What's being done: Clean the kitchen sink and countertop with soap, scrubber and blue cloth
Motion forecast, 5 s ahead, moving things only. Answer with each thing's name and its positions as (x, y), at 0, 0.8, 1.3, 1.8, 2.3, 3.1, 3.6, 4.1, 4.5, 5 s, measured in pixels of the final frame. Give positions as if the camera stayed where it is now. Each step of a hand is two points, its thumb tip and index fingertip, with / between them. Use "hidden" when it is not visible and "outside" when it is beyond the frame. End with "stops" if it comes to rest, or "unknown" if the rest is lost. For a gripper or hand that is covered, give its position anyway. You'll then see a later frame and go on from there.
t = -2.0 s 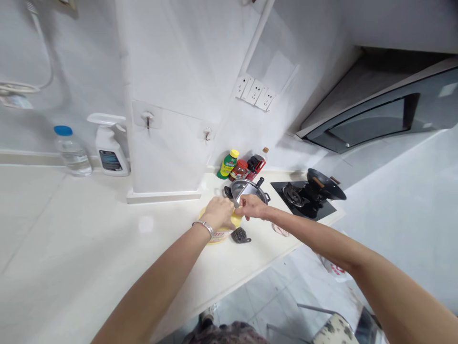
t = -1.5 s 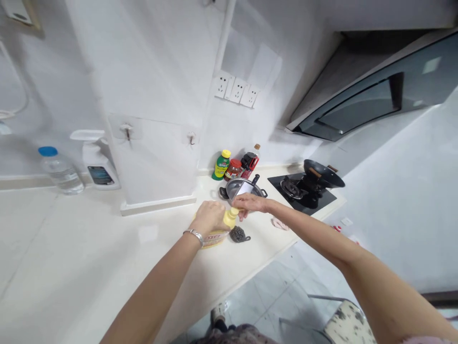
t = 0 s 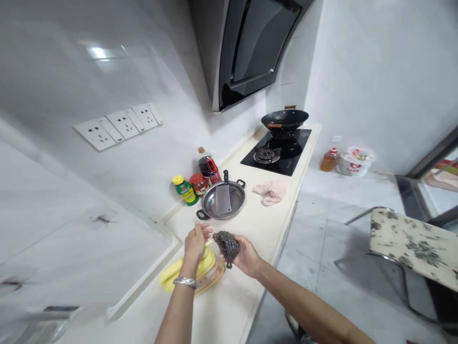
yellow dish soap jug with pump: (199, 273) (198, 268) (200, 265) (204, 268) (194, 289) (193, 312) (195, 316) (201, 316) (204, 303) (208, 301)
steel wool scrubber: (227, 246) (218, 248) (217, 250) (236, 247) (243, 250) stops
left hand: (199, 220)/(209, 227) (201, 220)/(211, 232) (202, 219)/(210, 232) (203, 222)/(206, 231) (170, 296)/(173, 292) (181, 317)/(162, 308) (185, 283)/(186, 278) (197, 282)/(194, 280) (199, 283)/(196, 284) (202, 284)/(202, 278)
right hand: (232, 237)/(223, 236) (220, 235)/(215, 240) (219, 236)/(212, 239) (237, 254)/(232, 238) (203, 272)/(196, 267) (193, 283)/(193, 274) (169, 292)/(182, 276) (167, 292)/(186, 280) (176, 290)/(191, 278) (184, 310)/(191, 285)

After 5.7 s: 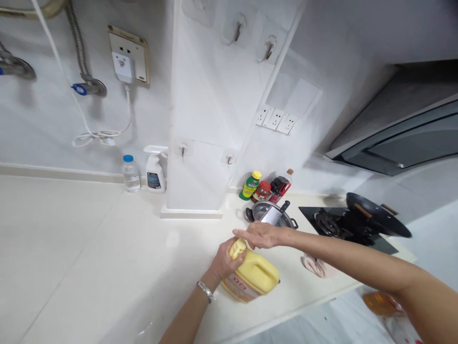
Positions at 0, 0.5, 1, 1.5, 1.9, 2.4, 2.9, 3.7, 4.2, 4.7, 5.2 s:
yellow dish soap jug with pump: (250, 274) (249, 274) (249, 272) (250, 273) (248, 272) (249, 267) (243, 258) (265, 260) (263, 256) (263, 252) (260, 251)
steel wool scrubber: (266, 270) (266, 270) (266, 270) (266, 270) (266, 270) (266, 270) (266, 270) (258, 259) (271, 236) (261, 241) (261, 239)
left hand: (244, 253)/(244, 250) (242, 255)/(243, 247) (244, 252)/(244, 245) (245, 253)/(244, 247) (247, 252)/(244, 246) (246, 246)/(245, 240) (250, 230)/(243, 227) (256, 239)/(247, 228) (263, 206)/(256, 217) (260, 210)/(254, 219) (256, 210)/(252, 221)
right hand: (233, 235)/(253, 253) (237, 256)/(243, 244) (235, 244)/(248, 242) unknown

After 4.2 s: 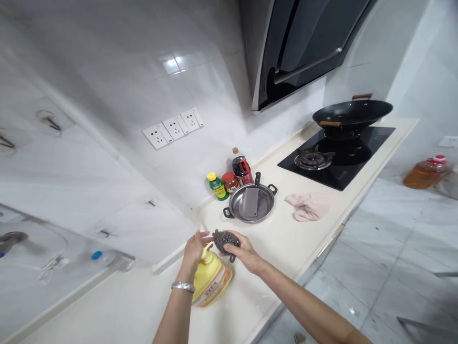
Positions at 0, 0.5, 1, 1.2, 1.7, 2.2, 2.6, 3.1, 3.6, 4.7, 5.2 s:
left hand: (201, 225)/(209, 233) (202, 229)/(210, 235) (202, 230)/(210, 237) (203, 231)/(211, 239) (202, 231)/(211, 239) (204, 231)/(212, 240) (204, 231)/(212, 241) (205, 231)/(214, 241) (205, 232)/(213, 242) stops
right hand: (224, 246)/(222, 234) (224, 258)/(220, 241) (225, 254)/(222, 239) (225, 253)/(222, 238) (222, 253)/(221, 240) (223, 254)/(220, 239) (224, 255)/(221, 240) (226, 254)/(223, 239) (228, 257)/(223, 241) (228, 261)/(222, 244) (230, 257)/(225, 237)

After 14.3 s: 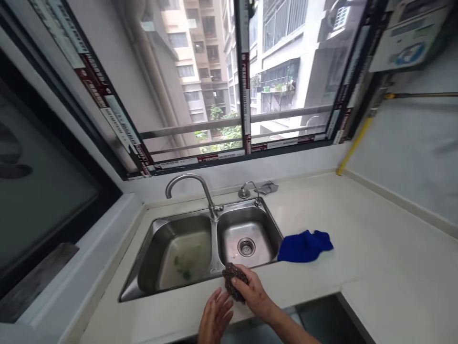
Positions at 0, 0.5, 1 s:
left hand: (213, 296)/(218, 290) (196, 256)/(203, 249) (191, 239)/(199, 235)
right hand: (231, 278)/(226, 274) (196, 251)/(196, 256) (193, 233)/(193, 240)

